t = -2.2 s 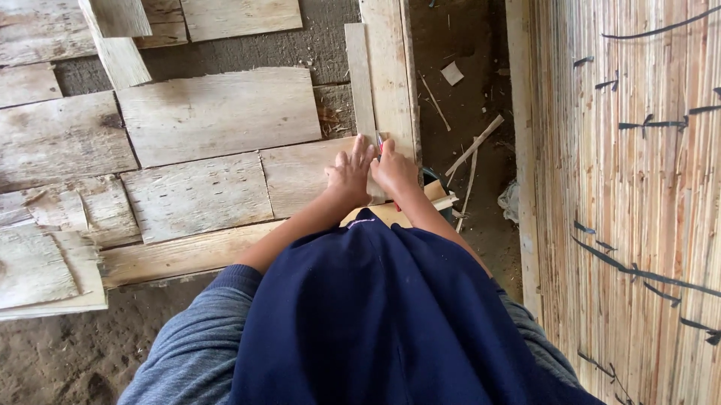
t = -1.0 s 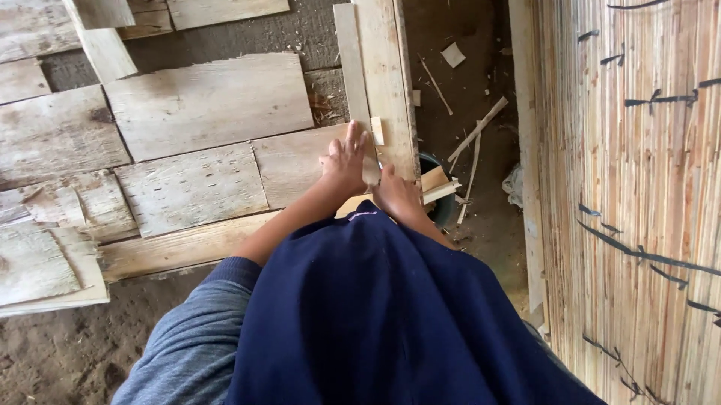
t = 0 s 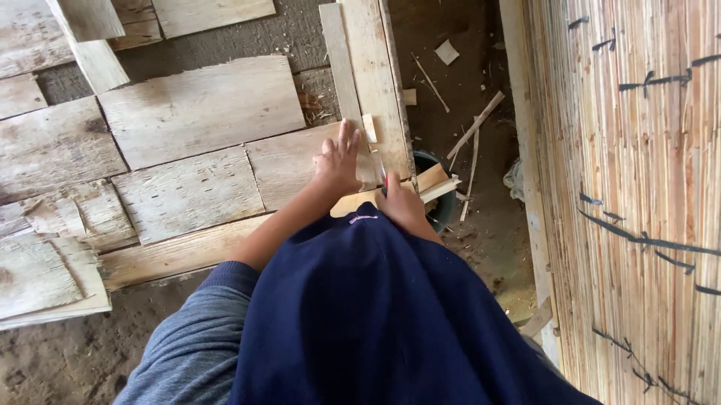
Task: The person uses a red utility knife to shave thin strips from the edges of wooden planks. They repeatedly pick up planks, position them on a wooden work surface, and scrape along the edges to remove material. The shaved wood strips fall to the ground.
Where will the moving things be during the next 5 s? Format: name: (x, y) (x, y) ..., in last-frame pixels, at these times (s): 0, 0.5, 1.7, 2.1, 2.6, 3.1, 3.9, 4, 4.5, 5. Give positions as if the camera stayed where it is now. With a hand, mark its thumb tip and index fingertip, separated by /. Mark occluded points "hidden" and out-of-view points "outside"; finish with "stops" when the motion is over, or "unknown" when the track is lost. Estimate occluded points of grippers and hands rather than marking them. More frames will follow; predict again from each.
red utility knife: (384, 182) (367, 127) (377, 169) (376, 173) (381, 195) (396, 166) (407, 181) stops
left hand: (365, 187)/(356, 134) (363, 187)/(356, 134) (362, 187)/(356, 134) (364, 188)/(355, 135) (364, 188)/(355, 136) (362, 189)/(356, 135) (354, 187)/(349, 143) (353, 187)/(349, 142) (336, 162)/(329, 128) (338, 152)/(337, 129)
right hand: (375, 192)/(387, 186) (361, 141)/(371, 133) (373, 185)/(383, 174) (374, 188)/(382, 182) (374, 203)/(382, 205) (387, 179)/(399, 162) (367, 143)/(377, 142) (366, 142)/(373, 143) (373, 141)/(376, 141) (359, 167)/(365, 146)

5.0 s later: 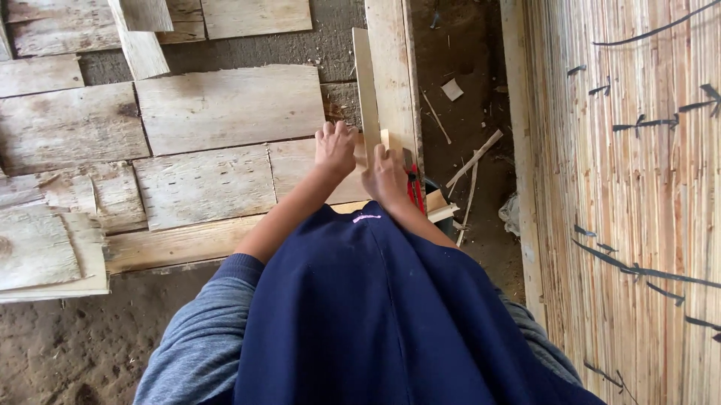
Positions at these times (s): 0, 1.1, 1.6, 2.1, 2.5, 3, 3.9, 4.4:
short rectangular veneer sheet: (327, 171) (321, 147) (318, 172) (329, 204) (294, 227) (292, 166) (333, 199) (367, 198)
left hand: (350, 157)/(353, 136) (347, 121)/(361, 121) (364, 131)/(365, 125) (362, 156)/(364, 151) (326, 181)/(329, 179) (335, 275)/(333, 266) (376, 236)/(388, 233) (396, 231)/(403, 224)
right hand: (370, 173)/(378, 154) (392, 116)/(390, 119) (395, 143)/(395, 139) (384, 171)/(388, 174) (357, 196)/(347, 200) (372, 212)/(374, 206) (413, 237)/(401, 215) (421, 238)/(425, 235)

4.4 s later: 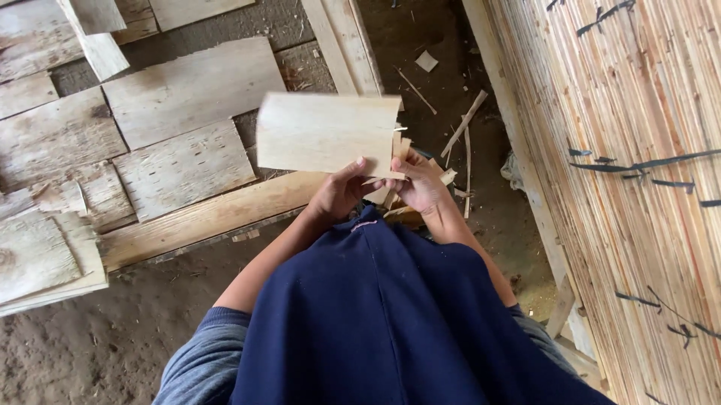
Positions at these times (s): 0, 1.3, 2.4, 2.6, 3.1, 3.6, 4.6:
red utility knife: (393, 147) (393, 147) (393, 147) (393, 147) (387, 132) (380, 116) (398, 172)
short rectangular veneer sheet: (329, 134) (322, 141) (321, 141) (330, 142) (337, 144) (308, 196) (306, 173)
left hand: (366, 161)/(372, 156) (378, 182)/(370, 167) (376, 180)/(373, 168) (386, 181)/(383, 179) (393, 229)/(398, 225) (306, 158)/(301, 165) (305, 135)/(302, 141)
right hand: (391, 162)/(395, 161) (400, 163)/(404, 176) (403, 199)/(411, 180) (415, 157)/(405, 160) (390, 145)/(392, 153) (370, 137)/(376, 139) (374, 151)/(366, 136)

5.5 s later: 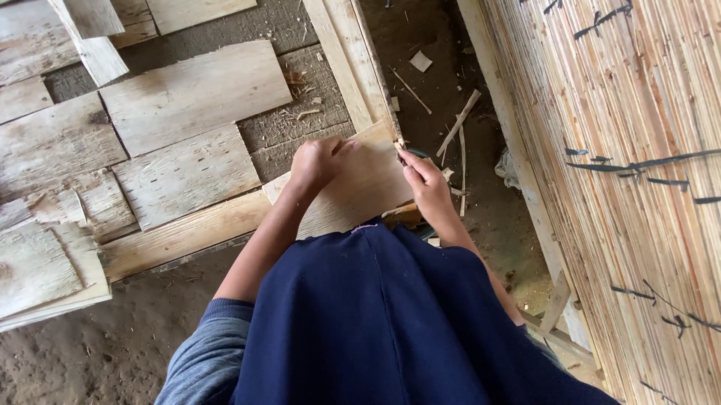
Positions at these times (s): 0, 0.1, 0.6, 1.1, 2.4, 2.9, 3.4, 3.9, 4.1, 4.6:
red utility knife: (403, 161) (415, 158) (412, 172) (430, 161) (428, 172) (387, 143) (372, 136) (371, 108) stops
short rectangular veneer sheet: (344, 182) (343, 182) (340, 184) (336, 184) (326, 180) (319, 130) (309, 132) stops
left hand: (352, 148)/(339, 157) (352, 149)/(341, 158) (354, 152)/(338, 163) (345, 149)/(337, 155) (339, 144)/(330, 150) (241, 162)/(227, 142) (250, 179)/(246, 156) (251, 177)/(250, 160) (253, 176)/(247, 158) (260, 175)/(246, 158)
right hand: (405, 172)/(398, 154) (415, 167)/(410, 142) (405, 183)/(403, 163) (432, 166)/(430, 159) (397, 174)/(408, 150) (363, 130)/(371, 117) (349, 121)/(355, 110) (358, 119)/(363, 109) (364, 127)/(370, 113) (365, 125)/(373, 116)

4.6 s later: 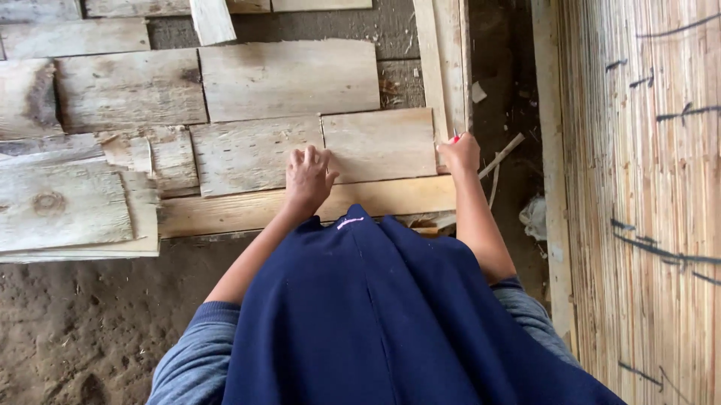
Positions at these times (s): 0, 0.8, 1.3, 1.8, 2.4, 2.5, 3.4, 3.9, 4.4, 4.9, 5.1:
red utility knife: (455, 139) (450, 145) (438, 149) (413, 126) (412, 112) (411, 98) (380, 52) (381, 55) (406, 110) (374, 144) (361, 162)
narrow wooden straightedge strip: (431, 79) (438, 77) (440, 65) stops
left hand: (335, 176)/(326, 156) (337, 175)/(327, 155) (336, 175)/(328, 154) (335, 175)/(328, 155) (333, 170)/(325, 154) (332, 158)/(322, 140) (319, 126)/(293, 105) (320, 127)/(293, 104) (336, 146)/(310, 121) (341, 167)/(325, 147) (329, 171)/(320, 150)
right hand: (442, 152)/(451, 146) (435, 164)/(442, 151) (428, 168)/(434, 145) (405, 147)/(403, 107) (406, 122)/(405, 95) (401, 105)/(401, 83) (367, 69)/(367, 36) (368, 72)/(368, 35) (389, 111)/(393, 95) (363, 158)/(367, 135) (341, 166)/(342, 150)

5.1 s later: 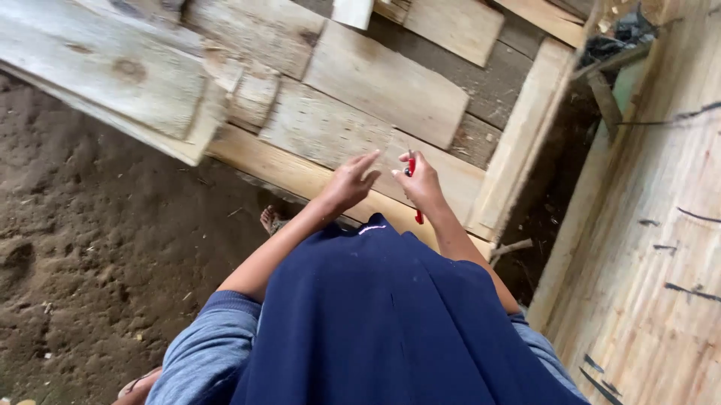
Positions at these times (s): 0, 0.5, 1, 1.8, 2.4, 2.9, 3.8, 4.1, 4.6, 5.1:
red utility knife: (412, 180) (251, 106) (189, 119) (132, 75) (184, 46) (187, 48) (184, 59) (201, 64) (200, 78) (226, 41)
stack of long veneer sheets: (113, 74) (113, 74) (84, 52) (74, 41) (88, 50) (94, 47) (53, 3) outside outside (90, 24)
left hand: (379, 173)/(382, 151) (220, 117)/(221, 107) (117, 112)/(107, 104) (107, 100)/(114, 99) (108, 105)/(94, 99) (110, 101)/(96, 112) outside outside outside (31, 62)/(22, 51)
right hand: (395, 174)/(402, 162) (236, 116)/(242, 101) (165, 129)/(166, 112) (127, 84)/(130, 79) (180, 63)/(188, 46) (181, 67)/(189, 44) (174, 75)/(176, 66) (195, 74)/(204, 44) (159, 68)/(176, 50) (206, 31)/(202, 23)

